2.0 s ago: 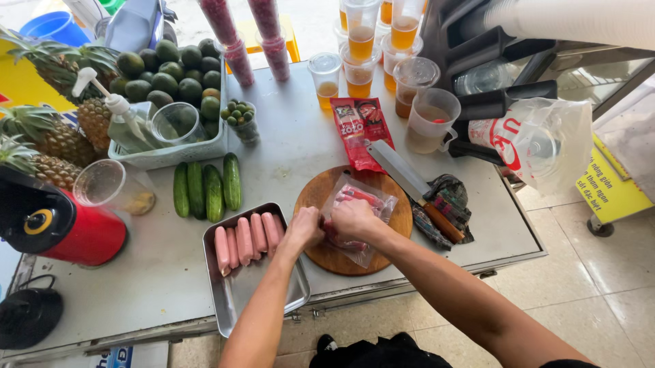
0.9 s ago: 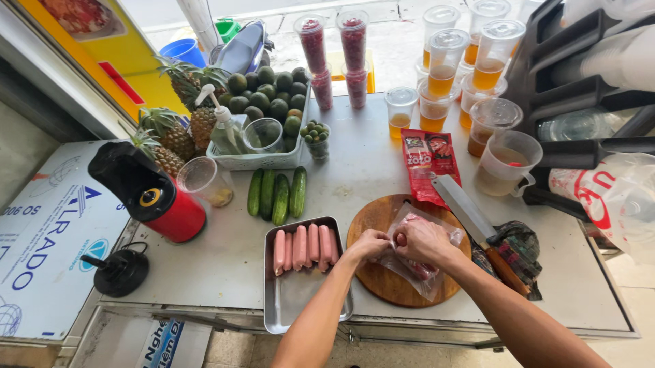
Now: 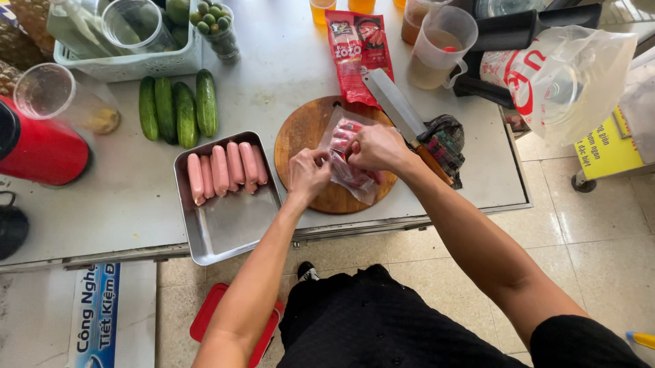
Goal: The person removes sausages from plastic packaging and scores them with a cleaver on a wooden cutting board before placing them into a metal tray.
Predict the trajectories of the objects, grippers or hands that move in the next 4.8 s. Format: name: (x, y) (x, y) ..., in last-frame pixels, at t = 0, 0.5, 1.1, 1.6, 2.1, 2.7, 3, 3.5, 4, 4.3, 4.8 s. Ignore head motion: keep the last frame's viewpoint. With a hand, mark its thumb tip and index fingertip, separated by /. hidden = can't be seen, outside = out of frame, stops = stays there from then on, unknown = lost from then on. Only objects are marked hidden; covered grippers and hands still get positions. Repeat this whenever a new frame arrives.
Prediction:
clear plastic sausage package: (350, 153) (355, 158) (347, 150) (309, 122) (275, 105) (261, 107) stops
cleaver with wooden handle: (403, 118) (403, 118) (403, 118) (403, 118) (403, 118) (402, 126) (383, 105) (396, 127) (406, 142) (398, 153) (366, 171)
dark pink sausage: hidden hidden hidden (335, 128) (361, 171) (344, 165) (345, 160) stops
dark pink sausage: hidden hidden hidden (327, 126) (352, 166) (339, 153) (335, 152) (327, 157) stops
dark pink sausage: hidden hidden hidden (319, 136) (343, 162) (326, 154) (313, 164) stops
left hand: (328, 162)/(327, 157) (334, 161)/(317, 169) (332, 148)/(327, 154) (296, 111)/(291, 115) (260, 109)/(243, 106) (330, 156)/(327, 151) (346, 176)/(342, 162) (348, 173)/(346, 159) (352, 170)/(349, 159) (351, 170)/(351, 161) (351, 170)/(352, 164)
right hand: (357, 158)/(348, 156) (343, 181)/(339, 163) (338, 163)/(335, 142) (318, 128)/(322, 109) (350, 135)/(348, 139) (415, 134)/(417, 129) (377, 104)/(382, 92) (415, 166)/(418, 144) (410, 182)/(421, 161) (393, 177)/(402, 159) (373, 189)/(374, 181)

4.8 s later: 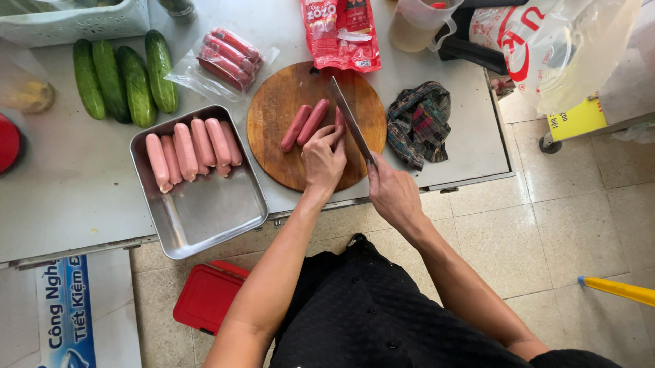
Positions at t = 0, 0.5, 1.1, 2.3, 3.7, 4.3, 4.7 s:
cleaver with wooden handle: (358, 135) (348, 126) (340, 128) (359, 116) (371, 123) (350, 139) (363, 139)
dark pink sausage: (339, 125) (338, 131) (339, 120) (344, 124) (310, 123) (171, 161) (171, 153)
left hand: (341, 135)/(342, 127) (339, 140)/(336, 135) (338, 143)/(336, 139) (347, 138)/(345, 132) (318, 134)/(305, 133) (223, 130)/(221, 133) (328, 124)/(321, 119)
right hand: (369, 164)/(369, 151) (364, 163)/(361, 146) (354, 164)/(352, 148) (368, 152)/(366, 135) (378, 153)/(378, 144) (361, 160)/(361, 150) (372, 164)/(371, 151)

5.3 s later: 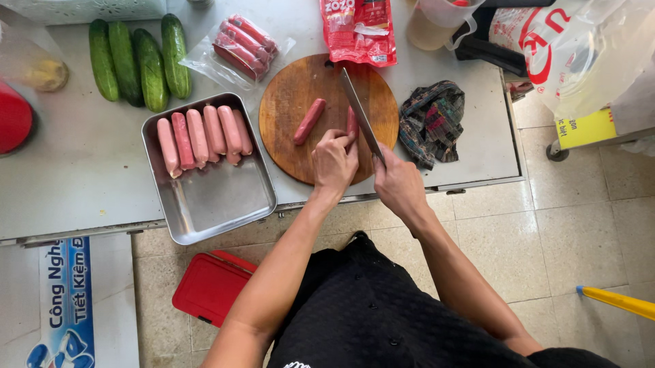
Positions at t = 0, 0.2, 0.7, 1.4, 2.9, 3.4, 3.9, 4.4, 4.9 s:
cleaver with wooden handle: (365, 125) (361, 122) (360, 132) (379, 131) (371, 133) (359, 131) (355, 130) (377, 127) (333, 120)
dark pink sausage: (352, 126) (350, 127) (349, 122) (346, 121) (352, 128) (350, 125) (351, 121) (329, 122) (184, 194)
left hand: (356, 141)/(354, 136) (352, 142)/(351, 141) (350, 142)/(347, 139) (354, 134)/(342, 127) (356, 135)/(354, 131) (355, 144)/(352, 139) (352, 150)/(352, 143) (338, 128)/(325, 124) (193, 203)/(174, 208)
right hand: (376, 159)/(373, 142) (373, 155)/(368, 137) (370, 166)/(366, 149) (387, 163)/(385, 147) (380, 166)/(377, 151) (371, 161)/(366, 142) (366, 162)/(362, 144) (383, 156)/(382, 144) (344, 153)/(342, 138)

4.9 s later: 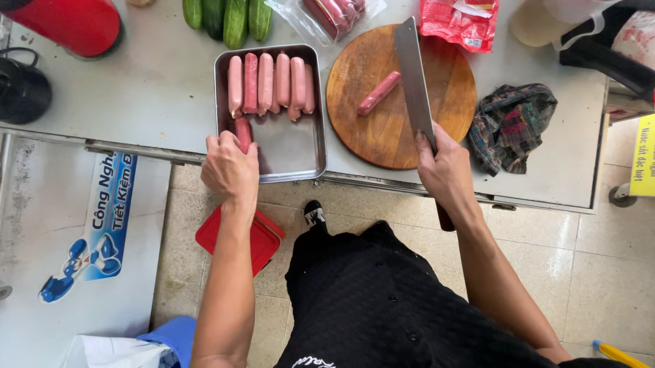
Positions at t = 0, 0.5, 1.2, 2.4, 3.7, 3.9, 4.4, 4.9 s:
cleaver with wooden handle: (417, 97) (442, 120) (417, 105) (444, 121) (409, 100) (413, 108) (433, 105) (415, 102)
dark pink sausage: (379, 93) (394, 93) (401, 113) (398, 105) (400, 105) (400, 104) (395, 100) (269, 125)
left hand: (253, 145)/(235, 145) (397, 106)/(395, 87) (405, 132)/(406, 125) (403, 125)/(395, 118) (397, 129)/(399, 123) (396, 128)/(397, 122) (405, 113)/(391, 107) (279, 129)/(264, 126)
right hand: (418, 135)/(419, 119) (439, 154)/(442, 137) (421, 140)/(420, 120) (440, 155)/(441, 140) (413, 140)/(412, 116) (416, 151)/(415, 126) (433, 143)/(434, 126) (418, 137)/(418, 126)

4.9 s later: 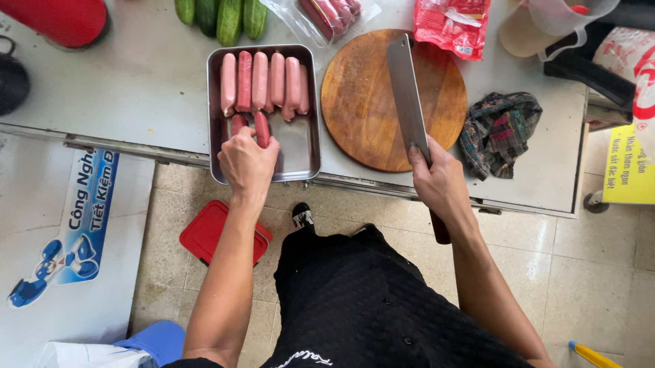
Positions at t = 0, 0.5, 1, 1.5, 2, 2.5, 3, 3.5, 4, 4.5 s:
clear plastic sausage package: (325, 14) (325, 14) (345, 19) (356, 21) (354, 11) (363, 14) (399, 25) (398, 17) (385, 79) (375, 91)
cleaver with wooden handle: (410, 112) (450, 144) (572, 149) (648, 182) (604, 185) (554, 172) stops
dark pink sausage: (262, 131) (279, 157) stops
left hand: (272, 135)/(257, 132) (327, 45)/(322, 43) (351, 13)/(343, 20) (360, 9)/(359, 6) (333, 8)/outside outside (363, 8)/(358, 14) (360, 10)/(356, 23) (397, 32)/(393, 43) (354, 41)/(355, 48)
right hand: (412, 147)/(412, 137) (433, 171)/(442, 146) (459, 166)/(483, 141) (473, 155)/(493, 134) (469, 167)/(480, 143) (436, 160)/(442, 138) (418, 145)/(423, 122) (410, 118)/(413, 97) (407, 95)/(403, 74) (378, 122)/(384, 72)

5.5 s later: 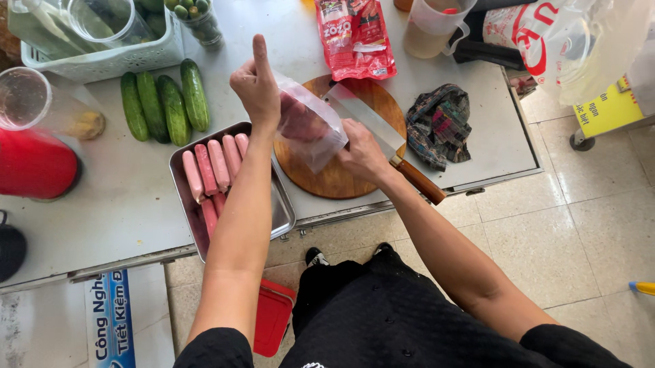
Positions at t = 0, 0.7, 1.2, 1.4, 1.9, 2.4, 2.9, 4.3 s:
clear plastic sausage package: (305, 121) (304, 121) (316, 107) (312, 108) (226, 61) (314, 20) (350, 27) (350, 27)
cleaver with wooden handle: (378, 134) (378, 134) (378, 134) (378, 134) (378, 134) (378, 134) (395, 128) (376, 117)
dark pink sausage: hidden hidden (326, 147) (336, 143) (333, 148) (344, 146) (340, 148) (364, 131)
left hand: (261, 42)/(261, 88) (261, 48)/(259, 91) (307, 31)/(275, 68) (287, 27)/(263, 66) (118, 20)/(155, 68) (240, 23)/(263, 35) (346, 135)/(338, 132) (368, 142)/(366, 136)
right hand: (333, 144)/(331, 127) (331, 151)/(333, 127) (338, 133)/(346, 108) (334, 140)/(336, 117) (352, 146)/(351, 125) (400, 149)/(403, 132) (405, 183)/(404, 142) (394, 171)/(394, 159)

